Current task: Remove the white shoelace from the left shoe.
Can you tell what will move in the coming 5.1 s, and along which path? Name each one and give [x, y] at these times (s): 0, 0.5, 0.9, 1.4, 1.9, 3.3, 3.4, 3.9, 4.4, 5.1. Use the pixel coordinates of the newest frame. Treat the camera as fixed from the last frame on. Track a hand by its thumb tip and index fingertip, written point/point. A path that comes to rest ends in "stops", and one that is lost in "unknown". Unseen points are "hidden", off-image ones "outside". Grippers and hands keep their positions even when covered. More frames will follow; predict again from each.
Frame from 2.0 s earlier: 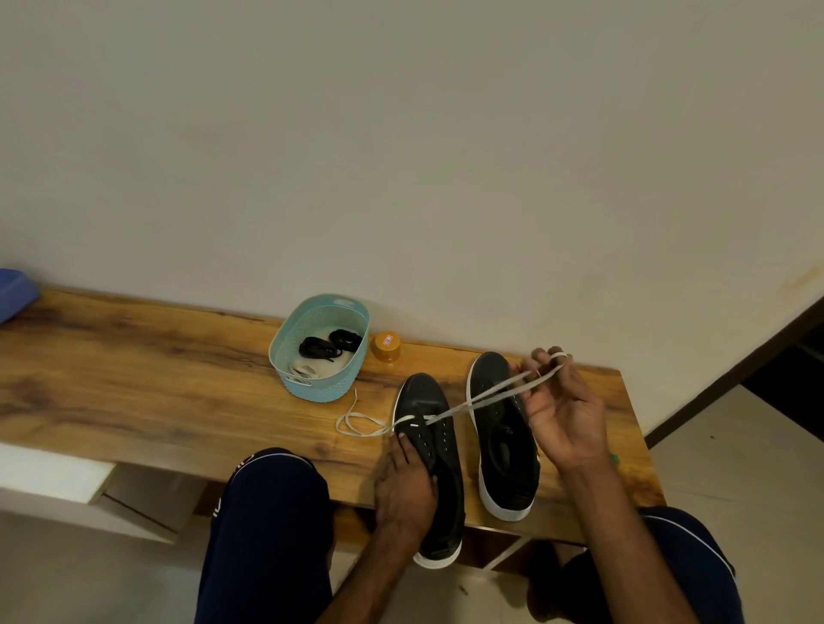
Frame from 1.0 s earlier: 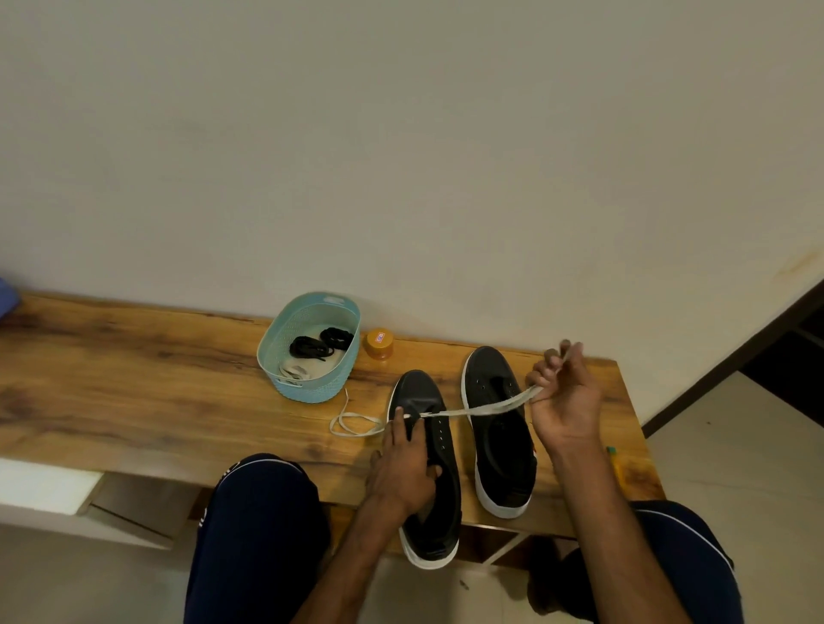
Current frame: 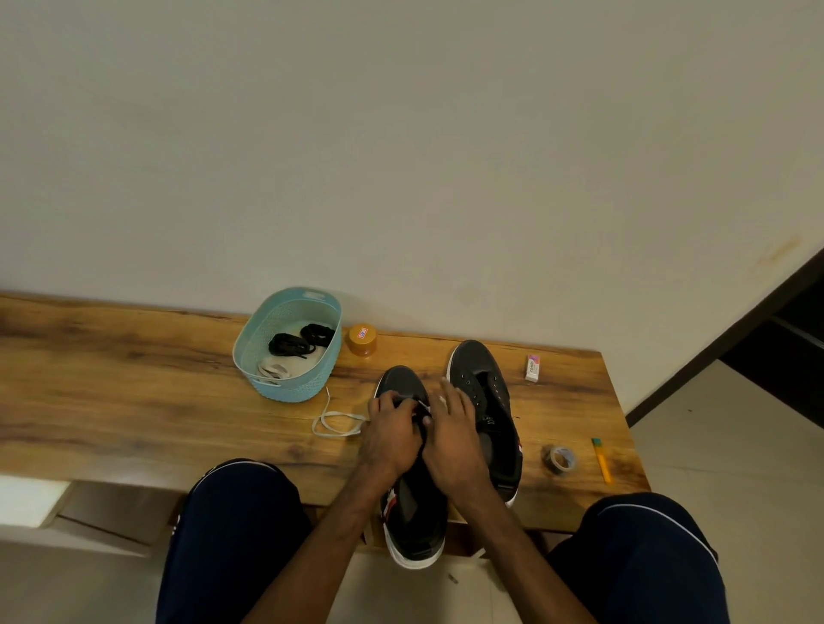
white shoelace: [354, 422] [395, 400] [410, 405] [428, 408] [399, 393] [391, 370] [359, 393] stops
left hand: [416, 420]/[416, 404] [382, 397]/[389, 403] [408, 397]/[399, 396] [412, 399]/[407, 410] [401, 371]/[393, 353] [378, 357]/[370, 347] [346, 328]/[336, 330] [420, 468]/[401, 441] [406, 453]/[380, 418] [406, 450]/[374, 418]
right hand: [427, 415]/[427, 387] [402, 432]/[421, 412] [422, 441]/[431, 415] [418, 448]/[433, 413] [425, 449]/[435, 434] [426, 442]/[432, 438] [426, 441]/[434, 438] [409, 411]/[396, 397] [400, 418]/[396, 413] [399, 422]/[390, 417]

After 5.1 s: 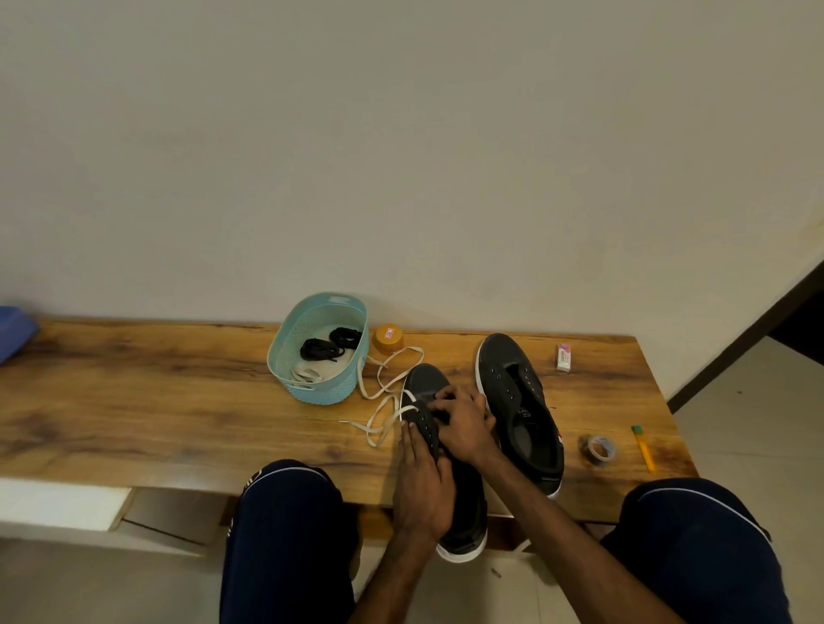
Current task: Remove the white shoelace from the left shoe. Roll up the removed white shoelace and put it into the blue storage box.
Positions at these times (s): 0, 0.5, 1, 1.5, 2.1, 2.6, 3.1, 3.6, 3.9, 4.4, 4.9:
white shoelace: [388, 392] [393, 394] [410, 400] [401, 406] [470, 363] [435, 395] [440, 391] [454, 383] [464, 406] [483, 409] [482, 457]
black sneaker with white sole: [444, 462] [444, 463] [446, 461] [444, 462] [444, 459] [447, 459] [449, 454] [443, 441] [442, 450] stops
left hand: [439, 446]/[406, 416] [439, 449]/[406, 417] [440, 446]/[407, 418] [443, 442]/[410, 416] [443, 438]/[409, 415] [444, 441]/[413, 416] [431, 429]/[405, 416] [443, 409]/[436, 391] [461, 455]/[456, 425] [452, 454]/[464, 450] [459, 456]/[473, 446]
right hand: [431, 419]/[422, 414] [430, 414]/[425, 413] [470, 390]/[471, 394] [442, 420]/[432, 400] [497, 348]/[514, 320] [444, 422]/[437, 397] [460, 403]/[456, 401] [474, 405]/[467, 399] [476, 431]/[470, 424] [486, 440]/[490, 406] [477, 444]/[457, 482]

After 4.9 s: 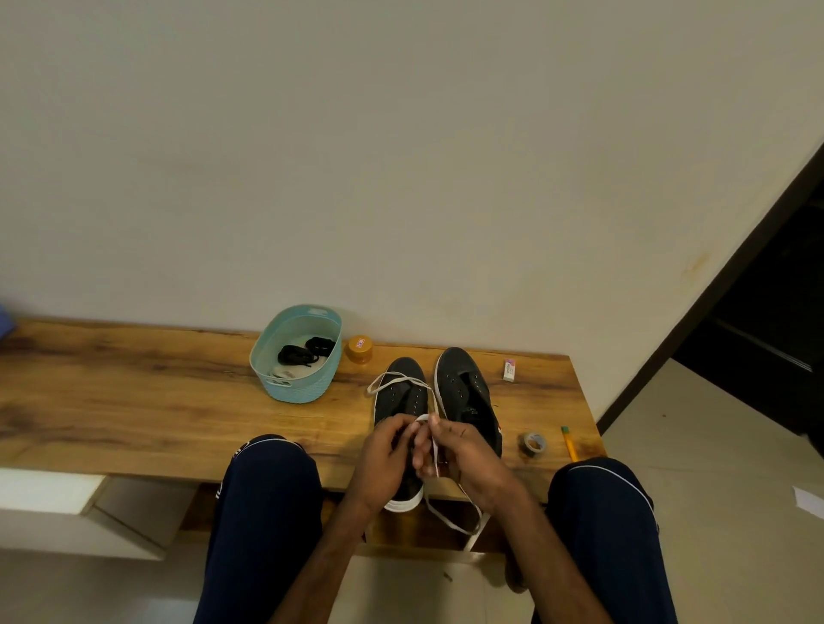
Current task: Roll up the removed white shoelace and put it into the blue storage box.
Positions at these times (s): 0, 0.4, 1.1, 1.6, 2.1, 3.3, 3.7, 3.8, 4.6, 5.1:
white shoelace: [433, 431] [437, 444] [459, 461] [430, 452] [466, 416] [448, 421] [473, 409] [450, 428] [468, 420] [438, 468]
left hand: [415, 433]/[426, 424] [418, 435]/[430, 431] [454, 475]/[462, 481] [423, 426]/[424, 430] [443, 454]/[450, 472] [434, 443]/[451, 436] [456, 468]/[458, 477] [450, 458]/[453, 464] [447, 462]/[452, 473] [427, 433]/[428, 449]
right hand: [429, 418]/[412, 447] [441, 407]/[399, 434] [468, 396]/[442, 391] [432, 415]/[412, 476] [506, 381]/[438, 390] [446, 409]/[408, 421] [455, 411]/[436, 411] [442, 436]/[430, 442] [490, 385]/[436, 392] [439, 413]/[409, 490]

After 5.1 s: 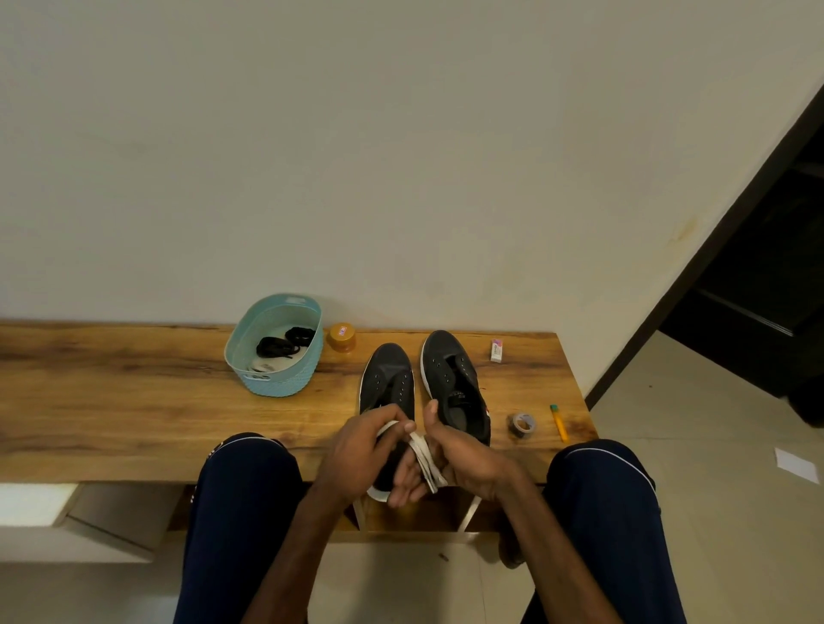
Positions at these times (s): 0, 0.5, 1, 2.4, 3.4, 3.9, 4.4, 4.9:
white shoelace: [424, 458] [443, 421] [430, 429] [426, 427] [440, 416] [429, 415] stops
left hand: [411, 423]/[413, 438] [423, 432]/[425, 449] [407, 435]/[425, 434] [403, 407]/[424, 428] [426, 429]/[429, 413] [433, 427]/[428, 425] [431, 430]/[432, 439] [426, 432]/[417, 421]
right hand: [421, 401]/[394, 482] [455, 382]/[413, 411] [443, 381]/[389, 408] [435, 400]/[435, 430] [458, 390]/[440, 403] [446, 393]/[427, 408] [439, 397]/[422, 412] [436, 395]/[418, 408]

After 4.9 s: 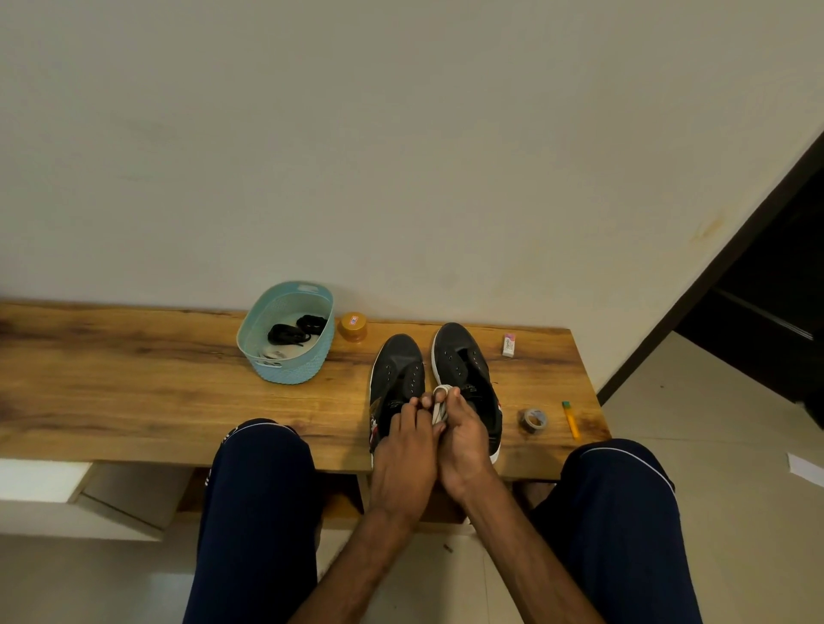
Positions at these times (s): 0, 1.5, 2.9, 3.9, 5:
white shoelace: [440, 405] [404, 394] [292, 341] [295, 349] [295, 349]
left hand: [439, 425]/[429, 413] [398, 411]/[397, 410] [270, 369]/[254, 330] [367, 388]/[349, 368] [385, 418]/[371, 404]
right hand: [450, 388]/[432, 400] [409, 398]/[411, 401] [298, 349]/[299, 342] [394, 389]/[398, 386] [447, 434]/[451, 425]

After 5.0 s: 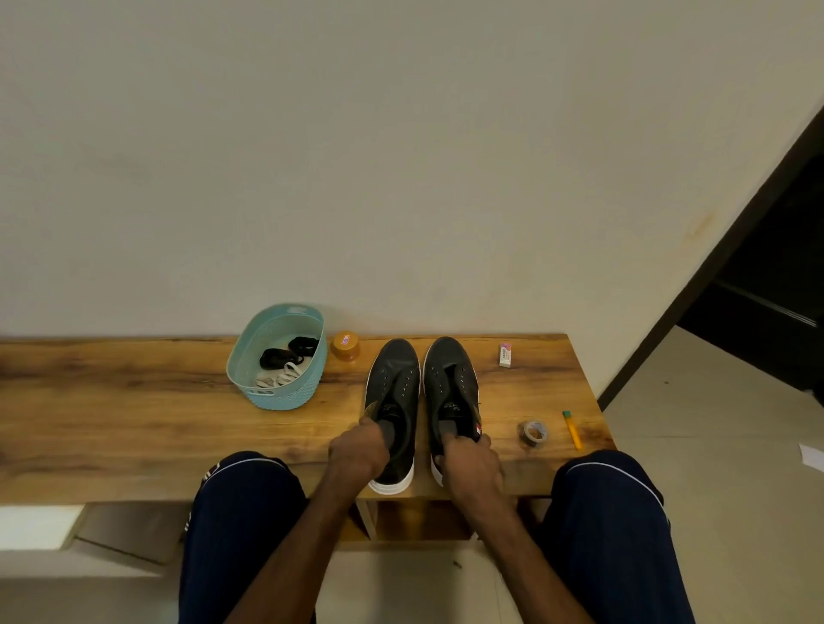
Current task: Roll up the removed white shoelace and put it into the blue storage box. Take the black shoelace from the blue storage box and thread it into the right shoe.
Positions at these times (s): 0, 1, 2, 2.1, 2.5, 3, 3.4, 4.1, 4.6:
black sneaker with white sole: [452, 409] [452, 413] [455, 412] [455, 412] [455, 412] [455, 412] [455, 412] [446, 418] [440, 437]
black shoelace: [304, 346] [304, 346] [304, 346] [304, 346] [304, 346] [305, 345] [341, 294] [497, 389] [494, 424]
left hand: [380, 442]/[365, 428] [376, 437]/[365, 422] [326, 383]/[305, 348] [319, 383]/[300, 348] [277, 391]/[276, 369] [282, 385]/[279, 375] [317, 381]/[312, 377] [453, 473]/[446, 454] [475, 498]/[452, 481]
right hand: [444, 456]/[448, 445] [439, 463]/[446, 447] [357, 397]/[360, 371] [345, 371]/[343, 350] [301, 346]/[298, 341] [305, 339]/[300, 322] [335, 294]/[346, 272] [500, 387]/[508, 370] [514, 367]/[516, 356]

